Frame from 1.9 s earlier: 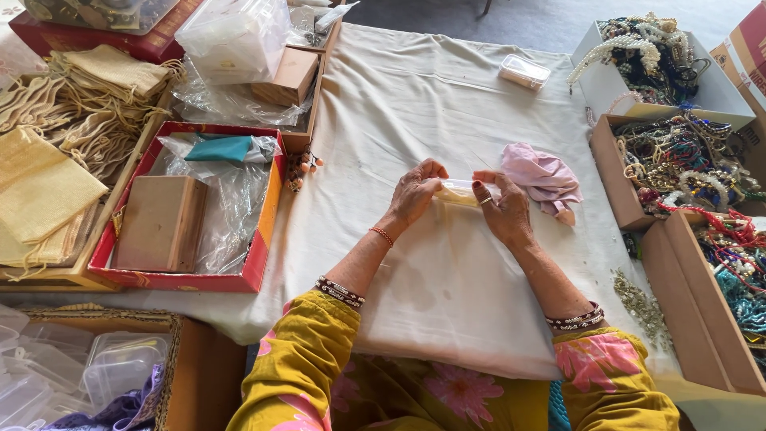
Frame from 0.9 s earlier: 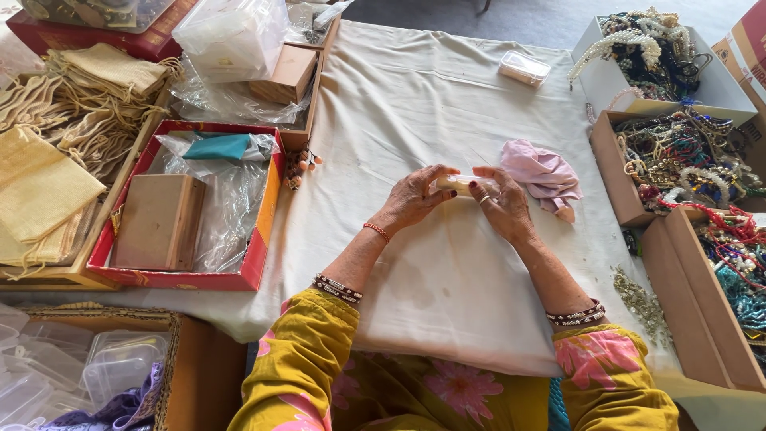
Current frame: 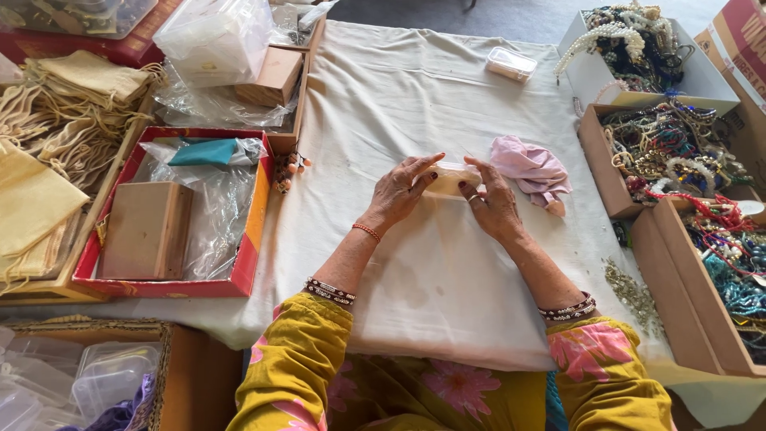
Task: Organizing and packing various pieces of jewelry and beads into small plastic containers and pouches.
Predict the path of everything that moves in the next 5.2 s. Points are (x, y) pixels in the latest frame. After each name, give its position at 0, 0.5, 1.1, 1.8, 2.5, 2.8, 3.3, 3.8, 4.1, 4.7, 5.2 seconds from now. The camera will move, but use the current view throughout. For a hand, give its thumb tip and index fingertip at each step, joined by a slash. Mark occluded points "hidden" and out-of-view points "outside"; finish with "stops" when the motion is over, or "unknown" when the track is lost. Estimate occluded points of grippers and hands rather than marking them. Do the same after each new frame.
small clear plastic box with red sticker: (450, 181) (448, 182) (450, 178) (443, 108) (439, 52) (439, 52) (439, 52) (439, 52) (439, 52) (436, 65) (457, 34)
small clear plastic box: (510, 65) (510, 65) (510, 65) (510, 65) (510, 65) (510, 65) (495, 40) (503, 44) (506, 44) (506, 32) (506, 32)
pink cloth: (530, 170) (530, 170) (528, 161) (506, 147) (507, 133) (515, 118) hidden hidden hidden (521, 100) (521, 100)
left hand: (436, 175)/(443, 154) (435, 176)/(435, 151) (433, 199)/(436, 174) (425, 138)/(437, 119) (352, 101)/(337, 85) (346, 98)/(329, 81) (352, 94)/(337, 77) (358, 97)/(343, 79) stops
right hand: (461, 183)/(466, 157) (459, 187)/(465, 160) (488, 167)/(491, 152) (495, 169)/(498, 155) (495, 167)/(498, 151) (494, 106)/(498, 109) (489, 67)/(502, 43) (488, 67)/(495, 59) (492, 68)/(506, 58) (428, 86)/(432, 92) (443, 60)/(450, 51)

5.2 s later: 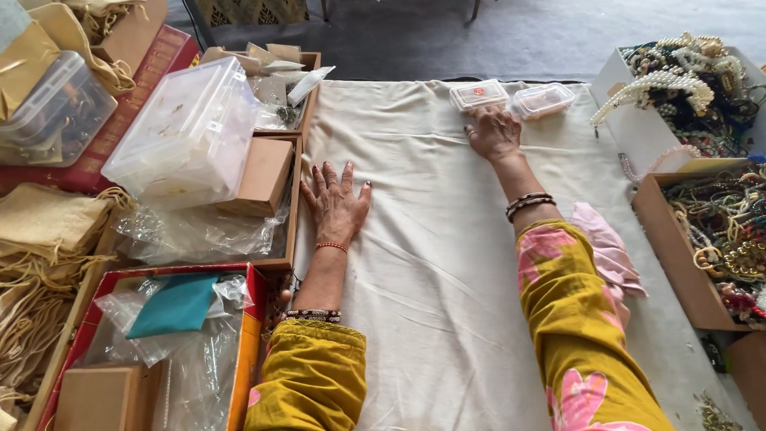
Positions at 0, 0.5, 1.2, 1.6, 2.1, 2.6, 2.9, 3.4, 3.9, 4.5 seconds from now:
small clear plastic box with red sticker: (479, 96) (479, 96) (499, 95) (512, 91) (520, 91) stops
small clear plastic box: (542, 102) (539, 96) (568, 90) stops
pink cloth: (604, 255) (604, 255) (604, 255) (604, 255) (604, 255) (604, 255) (604, 255) (604, 255) (604, 255) (643, 240)
left hand: (368, 185)/(348, 162) (366, 184)/(347, 160) (366, 184)/(348, 160) (367, 182)/(347, 159) (367, 181)/(348, 158) (363, 179)/(350, 160) (390, 181)/(380, 155) (411, 219)/(402, 189) (422, 231)/(409, 201) (423, 259)/(412, 227)
right hand: (464, 128)/(471, 115) (522, 126)/(529, 108) (459, 118)/(468, 100) (474, 112)/(481, 101) (470, 112)/(482, 107) (458, 177)/(463, 156) (468, 198)/(474, 174) (471, 211)/(478, 188) (486, 212)/(489, 194) (587, 230)/(603, 218)

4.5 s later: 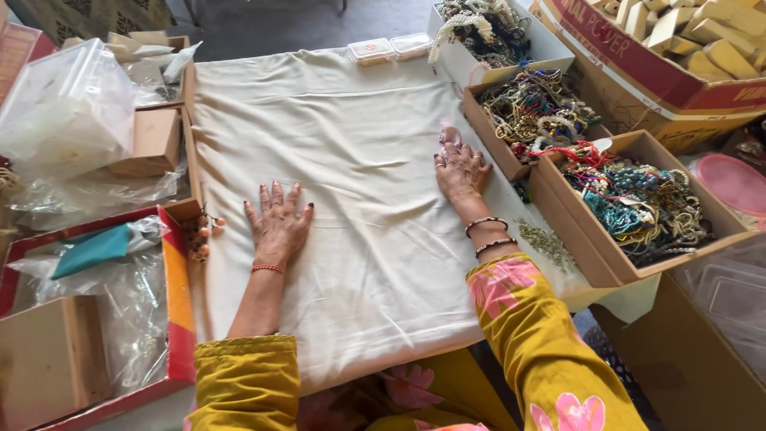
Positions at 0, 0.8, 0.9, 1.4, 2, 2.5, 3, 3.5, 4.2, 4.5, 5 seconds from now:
pink cloth: (452, 142) (307, 227) (307, 232) (376, 201) (382, 215) stops
tangled grey bead necklace bunch with cream cord: hidden hidden hidden hidden hidden hidden hidden (708, 268) (722, 174) (567, 260) (542, 286)
left hand: (311, 206)/(297, 183) (313, 219)/(322, 196) (309, 222)/(310, 195) (317, 229)/(319, 213) (311, 224)/(314, 214) (319, 226)/(324, 216) (318, 228)/(323, 218) (319, 228)/(324, 218) (321, 228)/(325, 218) (327, 231)/(331, 222) (330, 232)/(336, 223)
right hand: (435, 155)/(446, 144) (326, 252)/(310, 220) (326, 263)/(308, 222) (370, 208)/(385, 189) (414, 244)/(424, 213) (723, 204)/(717, 196) (722, 267)/(717, 253) (732, 266)/(723, 250) outside (507, 137)/(511, 120) (513, 249)/(507, 225)

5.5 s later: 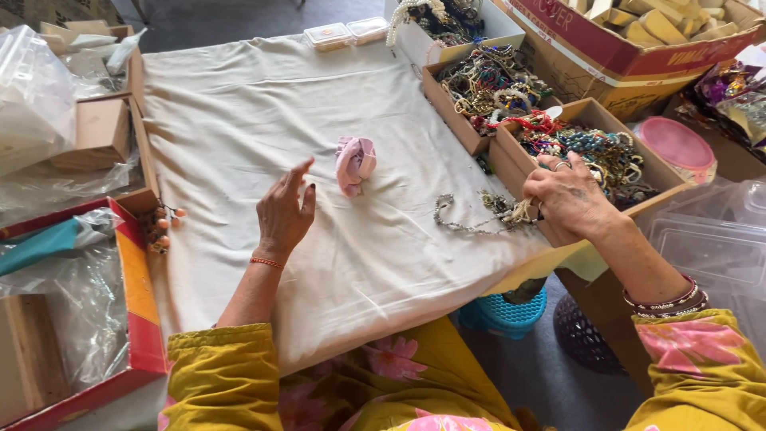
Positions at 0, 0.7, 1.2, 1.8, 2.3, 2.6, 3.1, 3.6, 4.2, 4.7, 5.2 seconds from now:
tangled grey bead necklace bunch with cream cord: (497, 215) (532, 206) (570, 144) (530, 193) (500, 202) (500, 219) (520, 221) (597, 203) (577, 219) (677, 109) (631, 87)
left hand: (313, 186)/(314, 164) (504, 217)/(515, 197) (440, 155)/(451, 168) (416, 180)/(435, 190) (404, 180)/(424, 188) (408, 188)/(425, 195) (462, 243)/(470, 238) (427, 216)/(436, 213) (418, 225)/(424, 224) (416, 221)/(422, 221) (419, 227)/(424, 225)
right hand: (542, 202)/(530, 195) (563, 189)/(552, 177) (691, 113)/(692, 109) (583, 169)/(584, 154) (522, 206)/(538, 188) (524, 225)/(529, 224) (556, 206)/(550, 196) outside (603, 207)/(587, 195) (739, 33)/(741, 31) (679, 39)/(684, 32)

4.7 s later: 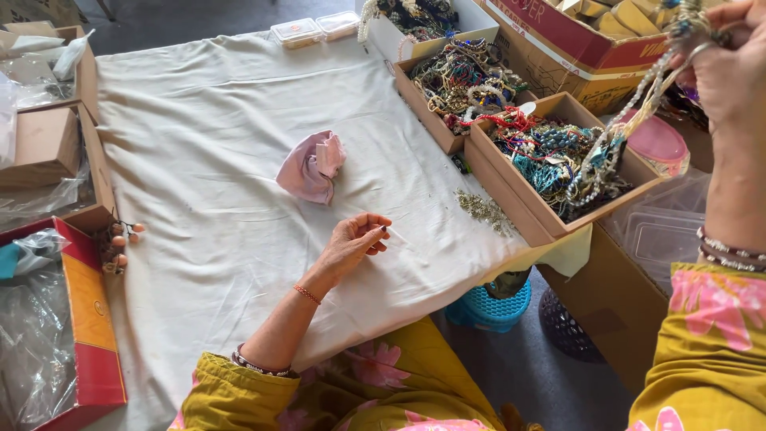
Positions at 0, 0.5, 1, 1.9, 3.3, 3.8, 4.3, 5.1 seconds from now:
tangled grey bead necklace bunch with cream cord: (634, 108) (591, 85) (530, 149) hidden hidden hidden hidden hidden
brown multi-strand necklace: hidden hidden hidden hidden (624, 72) (395, 218) (508, 68) hidden
left hand: (382, 226)/(389, 226) (385, 232)/(391, 229) (387, 233)/(392, 231) (387, 233)/(392, 232) (385, 233)/(391, 231) (379, 225)/(383, 199) (375, 218)/(381, 201) (380, 226)/(388, 215)
right hand: (691, 31)/(693, 29) (636, 37)/(641, 29) (587, 140)/(581, 137) (676, 24)/(682, 26) (669, 25)/(659, 32) (406, 184)/(403, 171) (546, 34)/(542, 26) (554, 146)/(545, 138)

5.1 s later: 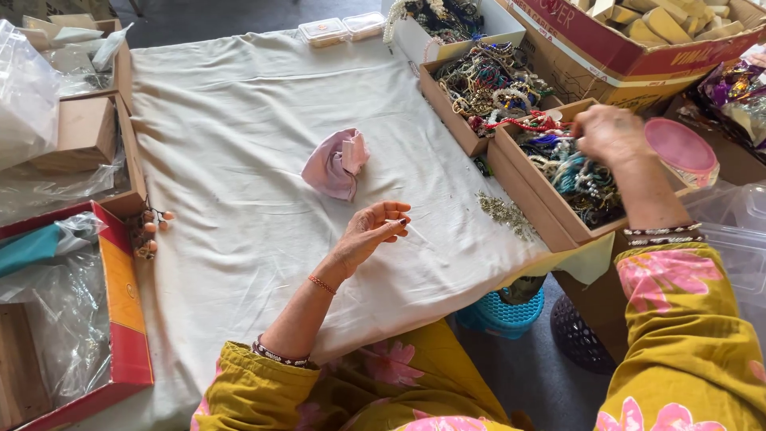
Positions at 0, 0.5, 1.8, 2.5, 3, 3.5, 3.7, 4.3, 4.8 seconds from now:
pink cloth: (336, 164) (336, 164) (339, 162) (371, 145) (369, 149) (318, 175) (358, 150) (314, 182) (364, 139)
pale yellow bead strand: hidden hidden (316, 163) (291, 179) (332, 175) (311, 191) (334, 180) (355, 170) (338, 178)
left hand: (403, 220)/(410, 209) (401, 215)/(405, 209) (313, 166)/(324, 161) (320, 175)/(323, 172) (319, 197)/(313, 182) (309, 195)/(304, 195) (310, 195)/(302, 196) (304, 194)/(300, 191) (307, 193)/(296, 189)
right hand: (579, 148)/(570, 140) (550, 169)/(552, 158) (348, 124)/(344, 113) (381, 142)/(375, 129) (379, 144)/(374, 130) (333, 179)/(321, 168) (356, 153)/(365, 149) (323, 189)/(314, 178) (362, 139)/(365, 135)

